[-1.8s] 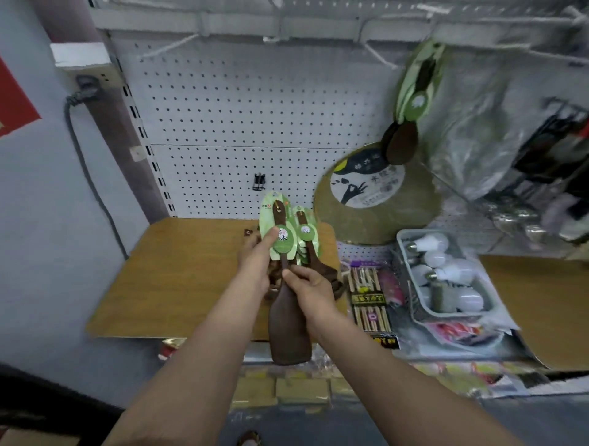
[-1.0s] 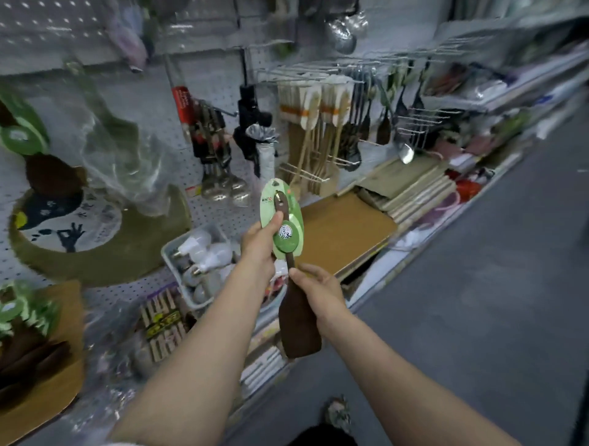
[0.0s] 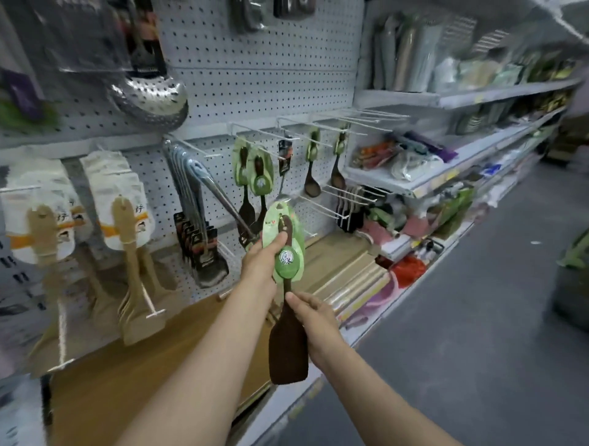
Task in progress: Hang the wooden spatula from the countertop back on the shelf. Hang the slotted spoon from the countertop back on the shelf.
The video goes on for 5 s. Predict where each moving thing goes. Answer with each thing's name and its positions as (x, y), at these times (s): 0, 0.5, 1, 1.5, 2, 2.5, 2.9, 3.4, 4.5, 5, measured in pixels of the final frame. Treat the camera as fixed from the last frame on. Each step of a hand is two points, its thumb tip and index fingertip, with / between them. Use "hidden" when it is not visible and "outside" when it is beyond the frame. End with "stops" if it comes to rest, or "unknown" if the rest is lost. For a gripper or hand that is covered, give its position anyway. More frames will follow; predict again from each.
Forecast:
dark wooden spatula with green card: (287, 292) (313, 232) (305, 227) (302, 223) (299, 212) (297, 194) (300, 197) (300, 197) hidden hidden
left hand: (288, 237)/(284, 237) (309, 182)/(302, 185) (296, 183)/(292, 185) (291, 180)/(286, 180) (284, 174)/(280, 174) (283, 175)/(276, 186) (280, 214)/(277, 222) (137, 336)/(138, 343) unknown
right hand: (283, 297)/(286, 298) (319, 232)/(318, 231) (312, 224)/(311, 223) (308, 219)/(308, 219) (305, 201)/(305, 206) (306, 193)/(306, 195) (291, 227)/(291, 229) (169, 319)/(170, 321) unknown

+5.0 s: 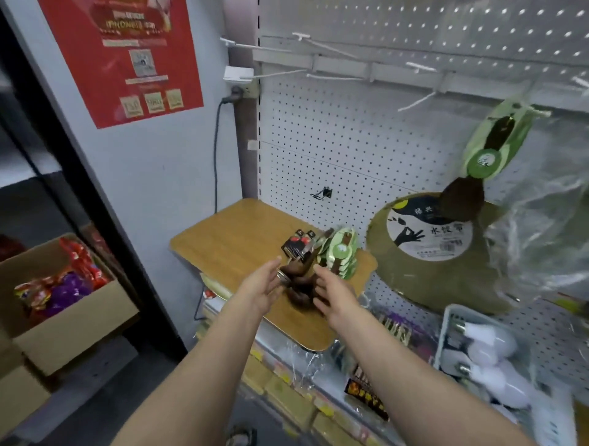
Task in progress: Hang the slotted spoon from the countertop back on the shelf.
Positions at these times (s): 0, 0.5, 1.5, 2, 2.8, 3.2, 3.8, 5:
steel slotted spoon with black card: (298, 256) (298, 256) (295, 253) (288, 243) (276, 220) (271, 219) (269, 230) outside
left hand: (284, 260)/(283, 264) (290, 236)/(291, 240) (301, 241)/(296, 240) (288, 226)/(284, 226) (271, 201)/(269, 202) (272, 187)/(272, 192) (278, 198)/(276, 201) outside
right hand: (312, 267)/(315, 272) (294, 234)/(298, 241) (300, 234)/(304, 243) (289, 234)/(288, 238) (271, 216)/(276, 219) (266, 214)/(276, 218) (266, 226)/(272, 224) outside

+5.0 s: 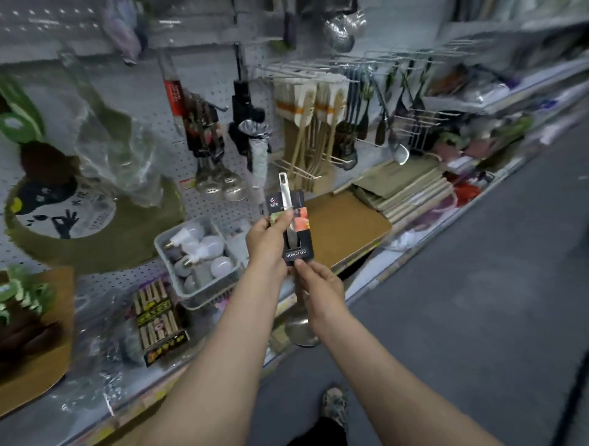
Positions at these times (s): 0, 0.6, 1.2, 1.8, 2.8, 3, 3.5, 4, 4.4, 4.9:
steel slotted spoon with black card: (294, 260) (429, 175) (461, 139) (459, 102) (438, 102) (434, 102) (419, 96) (422, 80) (432, 83) (432, 83)
left hand: (293, 215)/(290, 216) (432, 143)/(430, 144) (463, 112)/(460, 113) (456, 80)/(454, 80) (436, 83)/(435, 83) (432, 82)/(431, 83) (418, 81)/(417, 81) (428, 81)/(415, 85) (443, 98)/(440, 103) (436, 137)/(419, 150)
right hand: (294, 263)/(296, 262) (428, 176)/(428, 177) (459, 140)/(455, 143) (455, 105)/(458, 104) (434, 107)/(433, 108) (430, 108)/(428, 107) (417, 102)/(414, 103) (427, 94)/(422, 98) (445, 102)/(440, 107) (438, 132)/(431, 137)

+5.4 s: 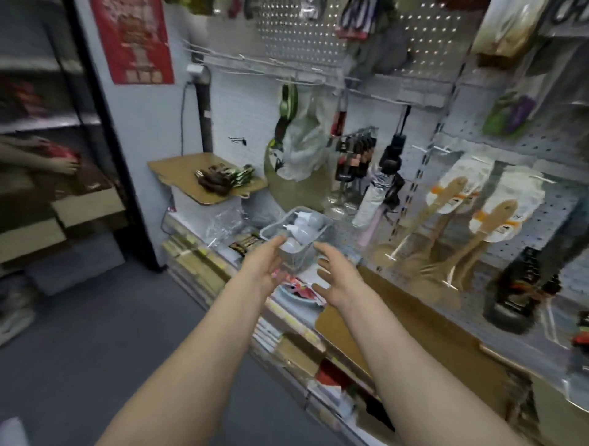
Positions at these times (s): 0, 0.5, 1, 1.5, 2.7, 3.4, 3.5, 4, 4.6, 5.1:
steel slotted spoon with black card: hidden (213, 171) (213, 171) (213, 171) (209, 169) (202, 150) (202, 149) (213, 154) (264, 211) (400, 294)
left hand: (289, 239)/(292, 243) (203, 197)/(202, 208) (189, 149)/(187, 158) (198, 146)/(198, 155) (220, 163)/(220, 168) (212, 140)/(212, 141) (213, 138)/(213, 140) (225, 138)/(227, 141) (290, 188)/(291, 191) (449, 273)/(445, 270)
right hand: (312, 245)/(315, 251) (221, 201)/(228, 209) (204, 157)/(207, 162) (205, 149)/(209, 154) (210, 158)/(213, 167) (205, 153)/(203, 159) (205, 153)/(203, 157) (218, 160)/(218, 165) (270, 215)/(272, 221) (403, 296)/(398, 298)

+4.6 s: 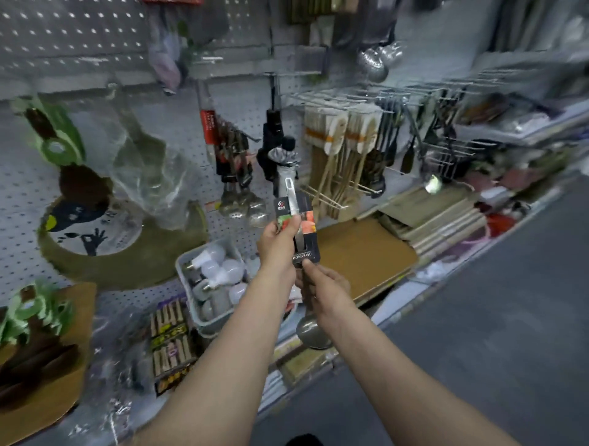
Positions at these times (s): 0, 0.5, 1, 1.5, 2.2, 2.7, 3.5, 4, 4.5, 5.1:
steel slotted spoon with black card: (303, 263) (433, 205) (493, 169) (519, 140) (496, 132) (493, 130) (475, 128) (475, 119) (484, 116) (484, 116)
left hand: (300, 217)/(297, 220) (434, 172)/(431, 172) (489, 142)/(486, 143) (511, 117)/(509, 117) (487, 111)/(482, 113) (484, 110)/(481, 111) (468, 110)/(465, 111) (471, 114)/(465, 118) (501, 146)/(495, 152) (502, 183)/(481, 196)
right hand: (300, 263)/(298, 268) (431, 205)/(429, 209) (490, 170)/(485, 174) (509, 145)/(507, 146) (488, 135)/(492, 135) (484, 133)/(484, 134) (466, 134)/(467, 134) (474, 129)/(470, 133) (501, 147)/(493, 153) (498, 178)/(492, 181)

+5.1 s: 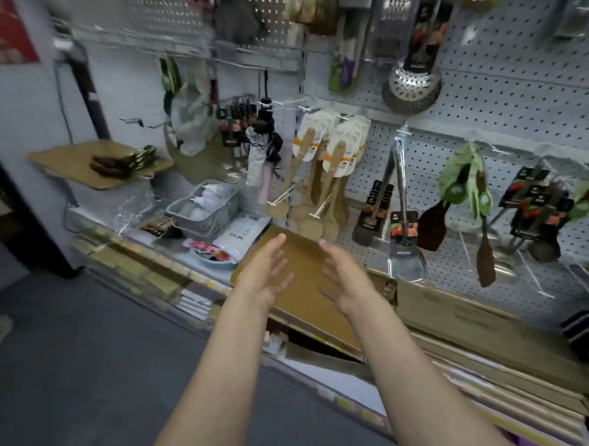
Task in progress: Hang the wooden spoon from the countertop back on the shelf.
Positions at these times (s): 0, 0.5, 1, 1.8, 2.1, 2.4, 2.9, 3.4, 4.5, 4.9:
dark wooden spoon with green card: (129, 164) (129, 164) (129, 164) (129, 164) (129, 164) (136, 159) (142, 166) (141, 163) (135, 151) (142, 175)
left hand: (289, 236)/(284, 242) (97, 193)/(105, 200) (57, 170)/(65, 176) (99, 130)/(101, 136) (124, 134)/(123, 139) (138, 139)/(138, 147) (143, 148)/(142, 154) (143, 147)/(141, 149) (139, 132)/(139, 137) (152, 152)/(148, 153)
right hand: (317, 241)/(324, 247) (131, 199)/(139, 206) (84, 176)/(93, 184) (110, 139)/(119, 148) (126, 146)/(134, 157) (127, 152)/(131, 158) (132, 156)/(136, 163) (132, 155)/(136, 160) (125, 144)/(129, 147) (132, 171)/(136, 172)

